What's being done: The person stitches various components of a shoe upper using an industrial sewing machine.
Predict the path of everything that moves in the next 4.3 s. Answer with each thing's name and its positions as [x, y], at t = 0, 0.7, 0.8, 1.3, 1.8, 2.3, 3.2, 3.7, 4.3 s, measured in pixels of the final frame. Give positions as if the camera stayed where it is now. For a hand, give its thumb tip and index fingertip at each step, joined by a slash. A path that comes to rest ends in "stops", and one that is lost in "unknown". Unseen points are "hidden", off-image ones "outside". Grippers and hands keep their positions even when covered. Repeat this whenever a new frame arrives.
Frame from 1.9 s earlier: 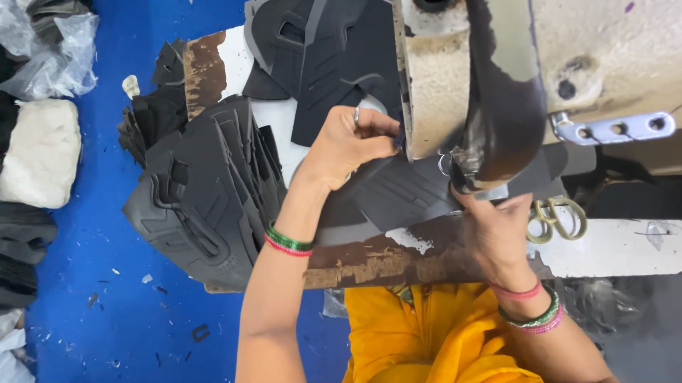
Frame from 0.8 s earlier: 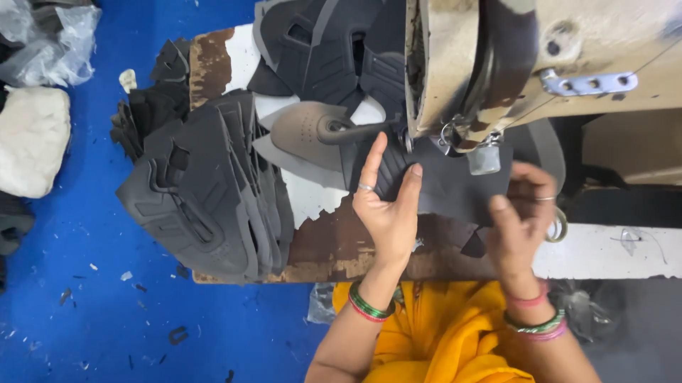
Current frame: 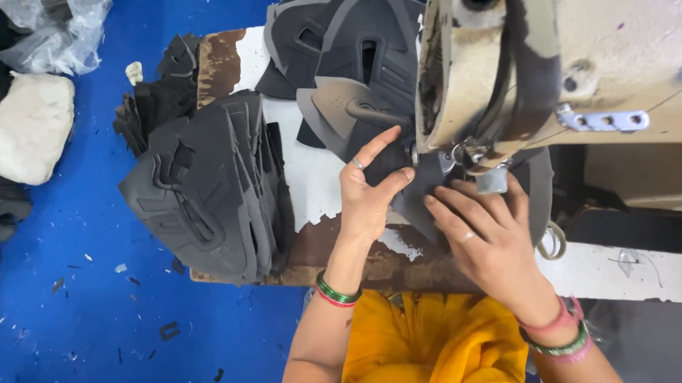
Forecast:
dark grey shoe upper: [394, 154] [385, 154] [389, 151] [391, 126] [392, 105] [357, 197] [357, 197] [357, 197] [397, 215]
dark grey shoe upper: [533, 186] [533, 186] [533, 186] [533, 186] [533, 186] [533, 186] [322, 102] [317, 93] [359, 85]
brass-handled scissors: [550, 239] [550, 239] [550, 239] [550, 239] [550, 239] [521, 206] [532, 282] [403, 256] [522, 231]
left hand: [412, 175]/[400, 133] [412, 176]/[406, 126] [412, 174]/[405, 125] [411, 160]/[403, 99] [401, 151]/[402, 84] [416, 322]/[425, 297] [313, 179]/[284, 163] [315, 181]/[287, 169] [400, 184]/[399, 151]
right hand: [441, 232]/[427, 198] [434, 212]/[418, 195] [436, 213]/[419, 194] [442, 203]/[426, 176] [436, 192]/[423, 161] [520, 226]/[534, 198] [556, 330]/[522, 294] [414, 279]/[395, 260] [511, 245]/[534, 227]

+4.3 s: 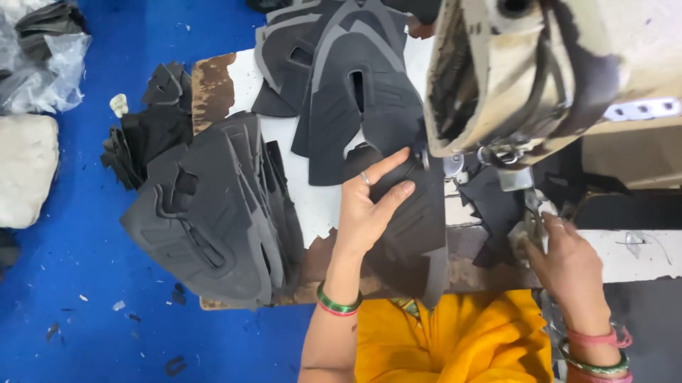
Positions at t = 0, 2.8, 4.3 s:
dark grey shoe upper: [413, 218] [451, 189] [424, 188]
brass-handled scissors: [533, 221] [546, 234] [546, 234]
left hand: [411, 186]/[407, 154] [418, 169]/[411, 131] [419, 202]/[400, 144]

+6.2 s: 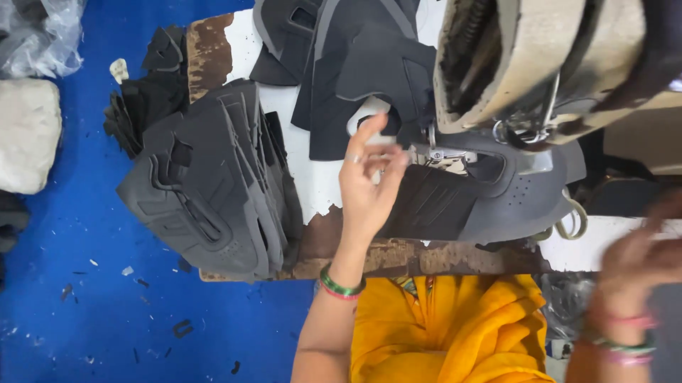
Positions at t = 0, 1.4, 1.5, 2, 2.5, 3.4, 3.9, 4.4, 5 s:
dark grey shoe upper: [192, 191] [192, 191] [192, 191] [204, 201] [207, 199] [428, 267] [453, 338] [468, 271] [468, 282]
small black strip: hidden hidden [250, 255] [178, 232] [161, 233] [257, 219] [385, 91] [313, 193] [468, 318]
left hand: [404, 162]/[382, 123] [327, 277]/[322, 270] [257, 264]/[257, 257] [190, 220]/[177, 211] [175, 218]/[162, 218] [268, 220]/[270, 218] [388, 113]/[390, 104] [320, 201]/[321, 194] [446, 344]/[436, 336]
right hand: [608, 210]/[620, 202] [433, 287]/[424, 269] [411, 289]/[402, 274] [299, 283]/[291, 270] [241, 236]/[247, 217] [503, 275]/[496, 259] [515, 337]/[510, 321] [542, 290]/[542, 276] [532, 308]/[538, 295]

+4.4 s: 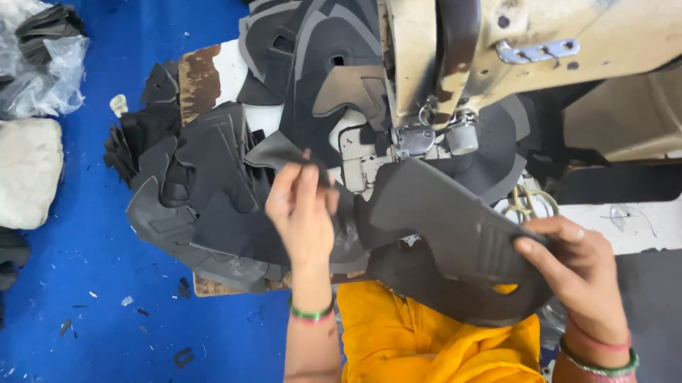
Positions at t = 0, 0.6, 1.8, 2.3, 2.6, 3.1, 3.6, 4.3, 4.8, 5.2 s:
dark grey shoe upper: [458, 245] [456, 255] [434, 273] [429, 276] [428, 366] [446, 321] [445, 286] [435, 300] [418, 297] [411, 296]
small black strip: [309, 168] [453, 267] [427, 255] [411, 257] hidden hidden hidden hidden hidden hidden
left hand: [315, 175]/[315, 169] [436, 295]/[425, 286] [408, 295]/[401, 288] [410, 302]/[392, 284] [319, 298]/[309, 269] [309, 323]/[280, 291] [417, 296]/[422, 267] [426, 306]/[421, 282] [403, 297]/[402, 273] [400, 310]/[392, 281]
right hand: [523, 248]/[522, 236] [512, 257]/[516, 244] [464, 282]/[453, 244] [439, 284]/[442, 245] [437, 310]/[470, 249] [525, 266]/[575, 224] [479, 274]/[513, 247] [469, 293]/[505, 268] [470, 282]/[483, 252] [459, 287]/[474, 268]

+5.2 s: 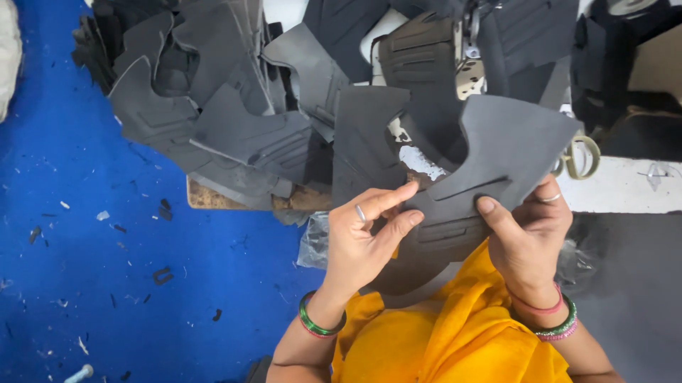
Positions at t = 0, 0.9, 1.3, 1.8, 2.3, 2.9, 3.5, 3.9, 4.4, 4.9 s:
dark grey shoe upper: [442, 90] [442, 90] [442, 90] [442, 90] [442, 90] [442, 90] [442, 90] [442, 90] [442, 90] [457, 120]
dark grey shoe upper: [437, 202] [437, 213] [426, 211] [399, 175] [427, 97] [431, 92] [427, 90] [426, 86] [411, 55] [403, 55]
left hand: [419, 220]/[415, 186] [411, 221]/[413, 195] [402, 221]/[405, 199] [379, 165]/[381, 135] [427, 65]/[431, 48] [429, 50]/[430, 38] [422, 40]/[424, 29] [420, 33]/[426, 18] [426, 4]/outside [447, 109]/[393, 61]
right hand: [484, 202]/[506, 181] [492, 212]/[507, 188] [488, 214]/[508, 190] [464, 162]/[480, 130] [503, 83]/[523, 56] [502, 66]/[527, 42] [507, 53]/[524, 27] [513, 49]/[521, 33] [472, 81]/[498, 56] [472, 85]/[498, 53]

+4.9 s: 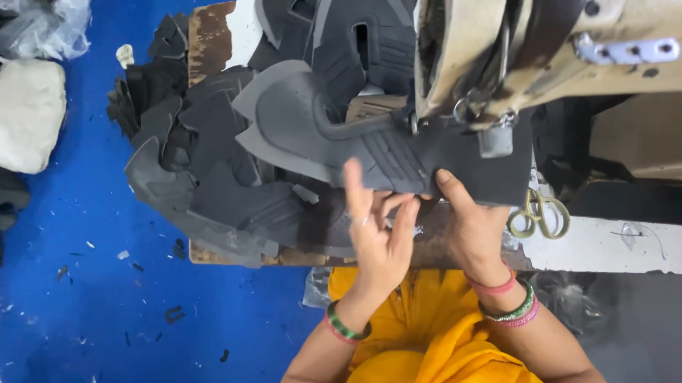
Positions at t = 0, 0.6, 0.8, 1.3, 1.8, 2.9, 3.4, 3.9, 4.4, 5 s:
dark grey shoe upper: [427, 220] [434, 229] [542, 158] [382, 19] [382, 19] [382, 19] [382, 19] hidden hidden hidden
dark grey shoe upper: [378, 149] [383, 151] [372, 145] [373, 138] [380, 138] [374, 120] [376, 117] [378, 108] [380, 92] [379, 74]
left hand: [413, 205]/[365, 164] [429, 164]/[390, 124] [420, 165]/[385, 120] [424, 160]/[389, 120] [424, 159]/[389, 119] [400, 141]/[395, 104] [406, 158]/[393, 102] [409, 150]/[399, 92] [408, 148]/[399, 74] [402, 129]/[398, 55]
right hand: [440, 177]/[462, 150] [422, 216]/[429, 198] [541, 187]/[543, 191] [553, 89]/[558, 80] [464, 161]/[447, 140] [425, 179]/[413, 171] [428, 194]/[416, 178] [416, 203]/[420, 170] [412, 195]/[421, 157] [413, 181]/[425, 144]

